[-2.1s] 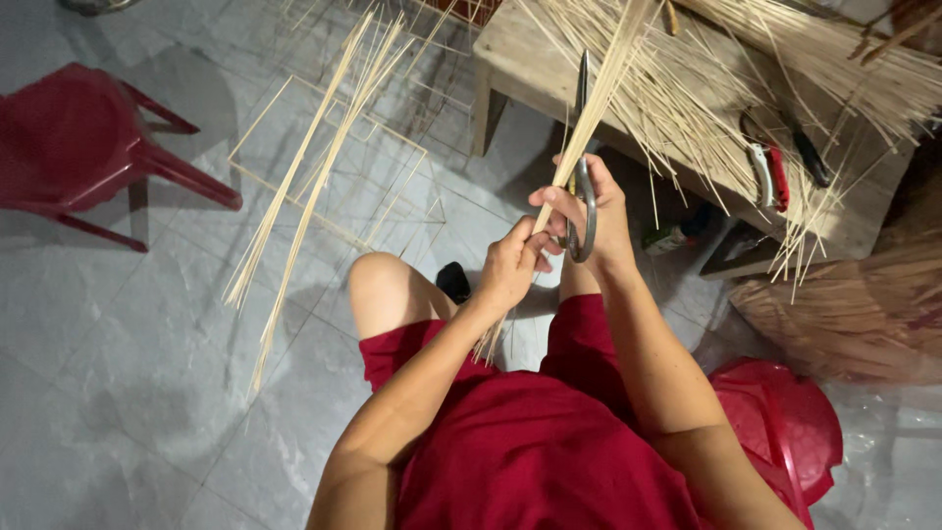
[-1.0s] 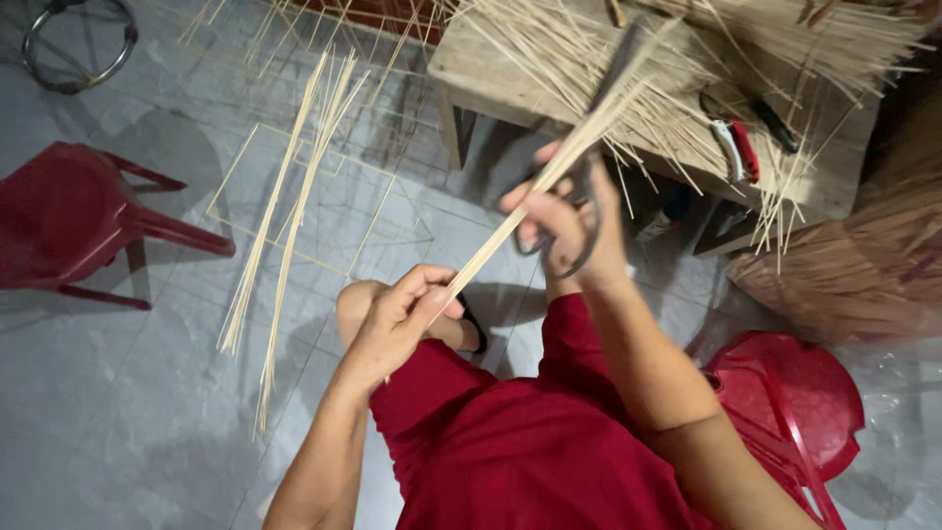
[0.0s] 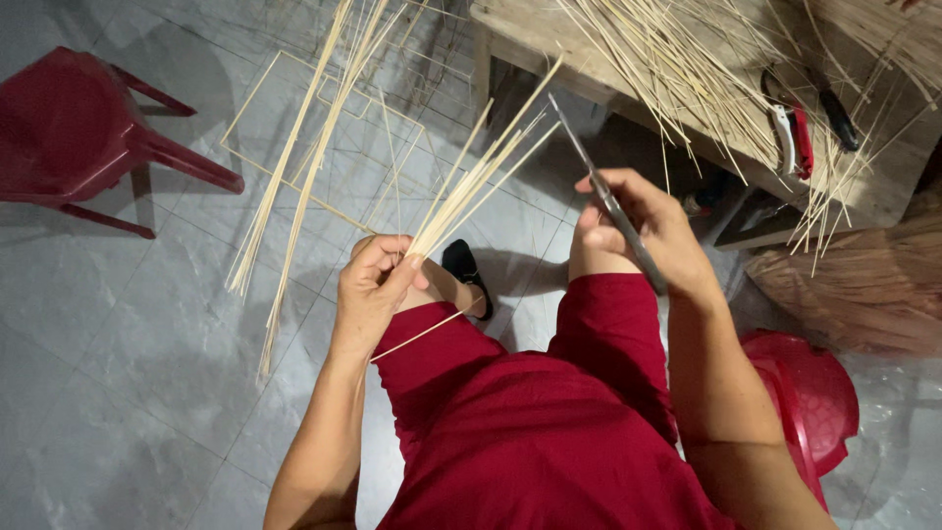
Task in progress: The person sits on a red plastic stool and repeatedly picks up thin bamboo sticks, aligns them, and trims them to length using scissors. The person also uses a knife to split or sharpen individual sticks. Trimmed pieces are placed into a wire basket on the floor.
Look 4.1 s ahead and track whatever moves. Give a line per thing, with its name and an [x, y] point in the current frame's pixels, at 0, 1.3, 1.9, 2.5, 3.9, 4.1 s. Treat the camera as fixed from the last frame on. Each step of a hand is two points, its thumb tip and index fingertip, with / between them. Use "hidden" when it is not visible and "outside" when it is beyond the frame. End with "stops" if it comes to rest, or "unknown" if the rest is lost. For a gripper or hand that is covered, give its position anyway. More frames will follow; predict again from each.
large metal scissors: [605, 193] [585, 207] [586, 207] [581, 209] stops
right hand: [586, 242]/[585, 191] [565, 245]/[566, 210] [565, 246]/[570, 207] [563, 248]/[564, 211] [555, 244]/[561, 205] [554, 245]/[563, 206]

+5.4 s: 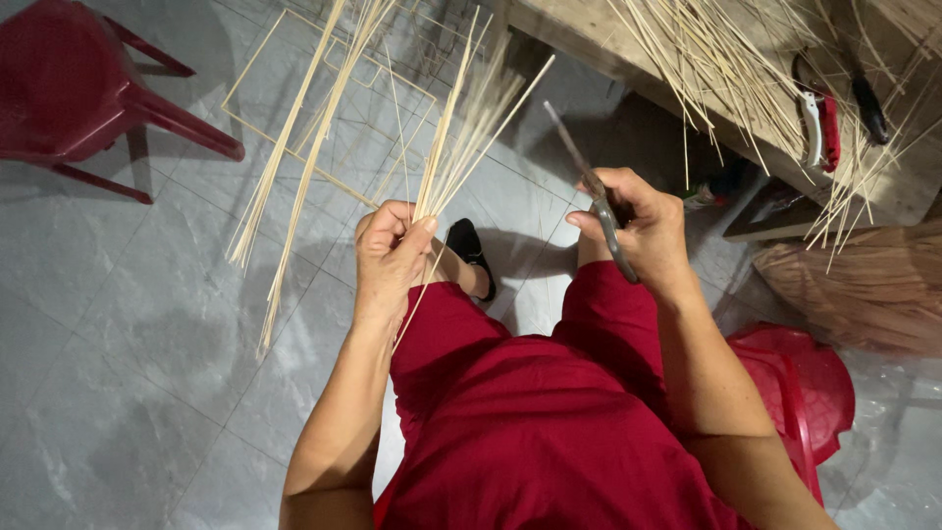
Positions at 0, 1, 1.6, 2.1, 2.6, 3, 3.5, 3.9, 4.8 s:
large metal scissors: [596, 191] [622, 152] [614, 136] [619, 134] [655, 119] [621, 206] [618, 199] [616, 202] [632, 191]
bundle of thin bamboo sticks: [433, 199] [454, 205] [496, 226] [492, 224] [483, 220] [470, 211] [476, 214] [473, 215] [488, 216]
left hand: [432, 219]/[424, 226] [451, 226]/[447, 224] [489, 241]/[492, 245] [484, 240]/[488, 241] [475, 240]/[478, 241] [463, 229]/[465, 234] [468, 231]/[468, 232] [467, 231]/[467, 233] [480, 233]/[480, 235]
right hand: [570, 218]/[586, 182] [582, 185]/[599, 149] [550, 171]/[576, 122] [560, 164]/[586, 117] [598, 137]/[627, 89] [591, 233]/[611, 183] [587, 233]/[602, 190] [587, 232]/[603, 191] [596, 226]/[619, 187]

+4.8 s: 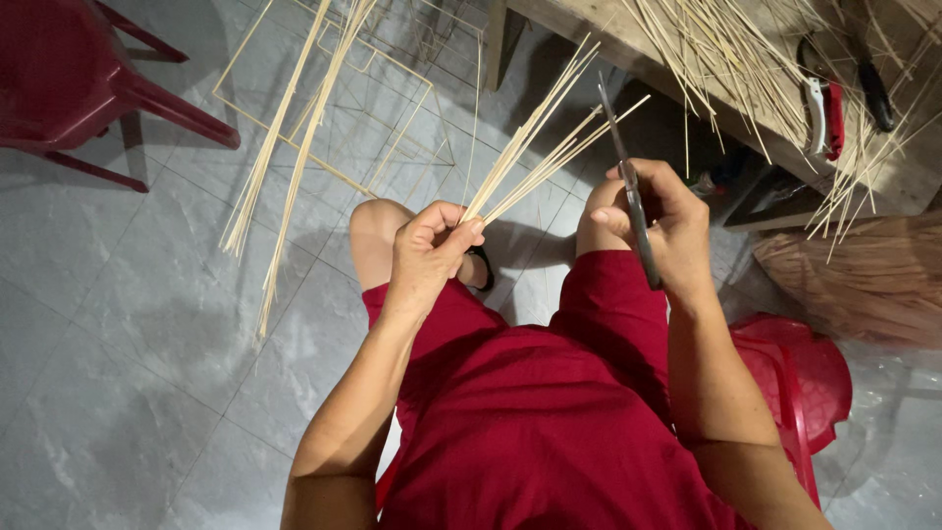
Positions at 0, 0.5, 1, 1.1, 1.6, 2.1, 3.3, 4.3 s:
large metal scissors: [629, 180] [646, 154] [760, 163] [780, 177] [686, 239] [746, 184] [624, 95] [578, 159]
bundle of thin bamboo sticks: [483, 206] [514, 158] [572, 213] [550, 199] [474, 154] [358, 151] [460, 149] [455, 150]
left hand: [475, 223]/[474, 226] [498, 204]/[506, 203] [609, 312]/[614, 282] [622, 296]/[624, 245] [453, 134]/[487, 114] [363, 141]/[391, 122] [445, 196]/[446, 168] [440, 192]/[465, 188]
right hand: [592, 216]/[615, 176] [599, 193]/[618, 143] [759, 139]/[769, 120] [794, 142]/[797, 128] [691, 193]/[685, 200] [731, 172]/[738, 157] [590, 152]/[604, 81] [565, 196]/[568, 129]

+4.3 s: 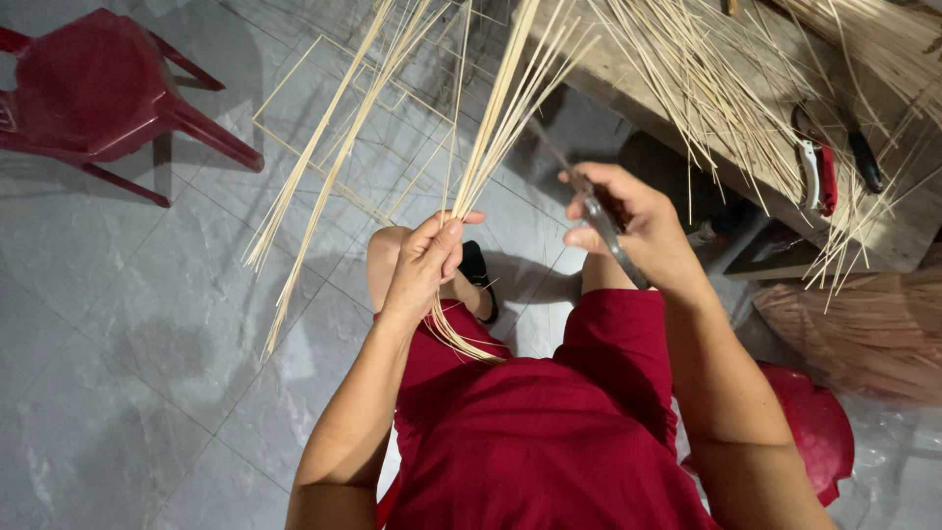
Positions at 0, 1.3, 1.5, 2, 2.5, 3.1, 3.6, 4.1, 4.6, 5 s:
large metal scissors: [586, 199] [629, 169] [631, 163] [650, 167] [609, 186] [607, 185] [611, 184] [598, 187] [612, 181] [610, 181]
bundle of thin bamboo sticks: [471, 184] [445, 209] [445, 206] [466, 213] [471, 212] [466, 210] stops
left hand: [455, 222]/[479, 219] [435, 245]/[451, 233] [440, 244]/[456, 230] [457, 244]/[469, 236] [459, 246]/[470, 240] [458, 244]/[472, 232] [443, 237]/[466, 235] [447, 241]/[463, 230] [447, 244]/[459, 231] [442, 245]/[452, 234]
right hand: [572, 232]/[577, 171] [602, 208]/[616, 152] [614, 199]/[624, 151] [610, 212]/[630, 154] [582, 229]/[592, 173] [577, 226]/[590, 173] [579, 226]/[594, 175] [576, 230]/[589, 175] [580, 220]/[597, 167] [580, 211]/[605, 156]

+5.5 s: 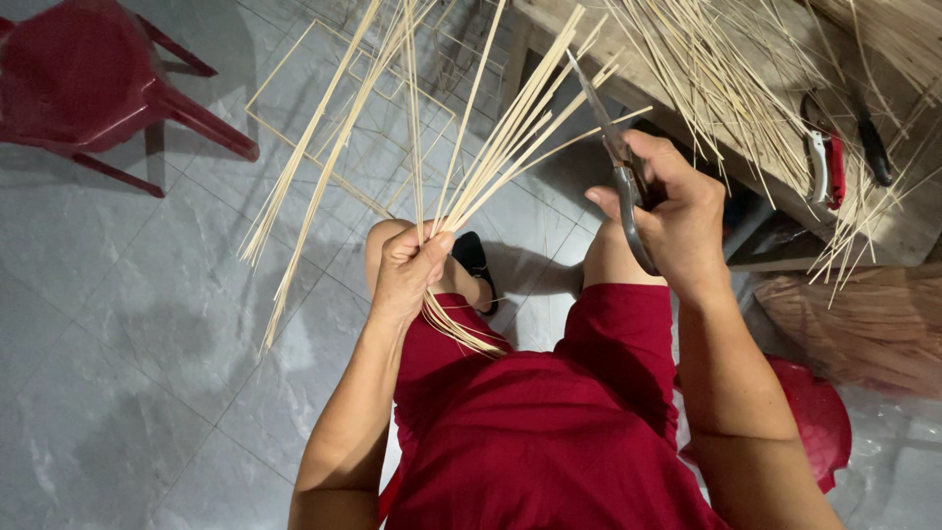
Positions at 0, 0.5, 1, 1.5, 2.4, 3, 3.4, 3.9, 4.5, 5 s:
large metal scissors: [620, 162] [672, 148] [625, 167] [708, 134] [820, 174] [837, 192] [725, 181] [655, 196] [659, 209] [661, 203]
bundle of thin bamboo sticks: [464, 200] [449, 190] [632, 166] [670, 167] [659, 198] [568, 69] [503, 10] [436, 25] [268, 92] [303, 14]
left hand: [446, 237]/[455, 229] [442, 228]/[461, 217] [573, 229]/[582, 239] [591, 262]/[602, 232] [511, 256]/[521, 264] [382, 248]/[401, 251] [379, 236]/[395, 225] [369, 227]/[378, 206] [238, 203]/[236, 185] [265, 163]/[256, 145]
right hand: [593, 193]/[623, 135] [631, 185]/[649, 136] [597, 195]/[600, 144] [668, 164]/[675, 119] [862, 153]/[856, 156] [870, 178]/[872, 173] [699, 177]/[712, 156] [636, 200]/[643, 182] [635, 209]/[646, 189] [635, 209]/[644, 193]

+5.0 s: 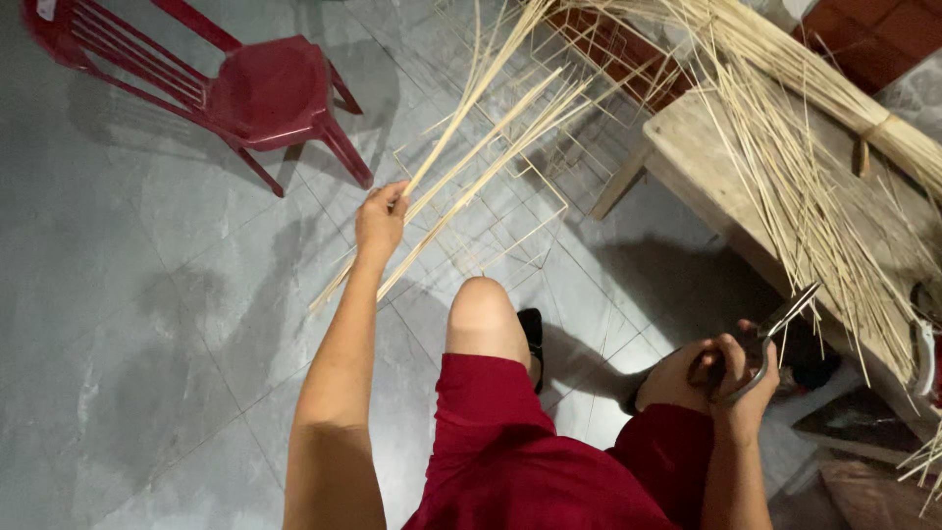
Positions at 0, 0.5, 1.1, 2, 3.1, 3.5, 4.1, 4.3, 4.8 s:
large metal scissors: [757, 342] [760, 342] [767, 348] [896, 383] outside stops
bundle of thin bamboo sticks: [471, 96] [473, 113] [426, 183] [411, 173] stops
black-handled knife: hidden hidden hidden outside outside outside [874, 345] [886, 355] [807, 283]
left hand: [406, 199]/[405, 184] [413, 195]/[412, 181] [403, 205]/[408, 191] [568, 263]/[579, 254] [680, 285]/[686, 282] [697, 287]/[703, 283] stops
right hand: [729, 339]/[740, 327] [731, 338]/[743, 324] [738, 346]/[751, 332] [841, 382]/[847, 378] outside outside [860, 354]/[835, 340] [884, 372]/[853, 351] [769, 302]/[787, 290]

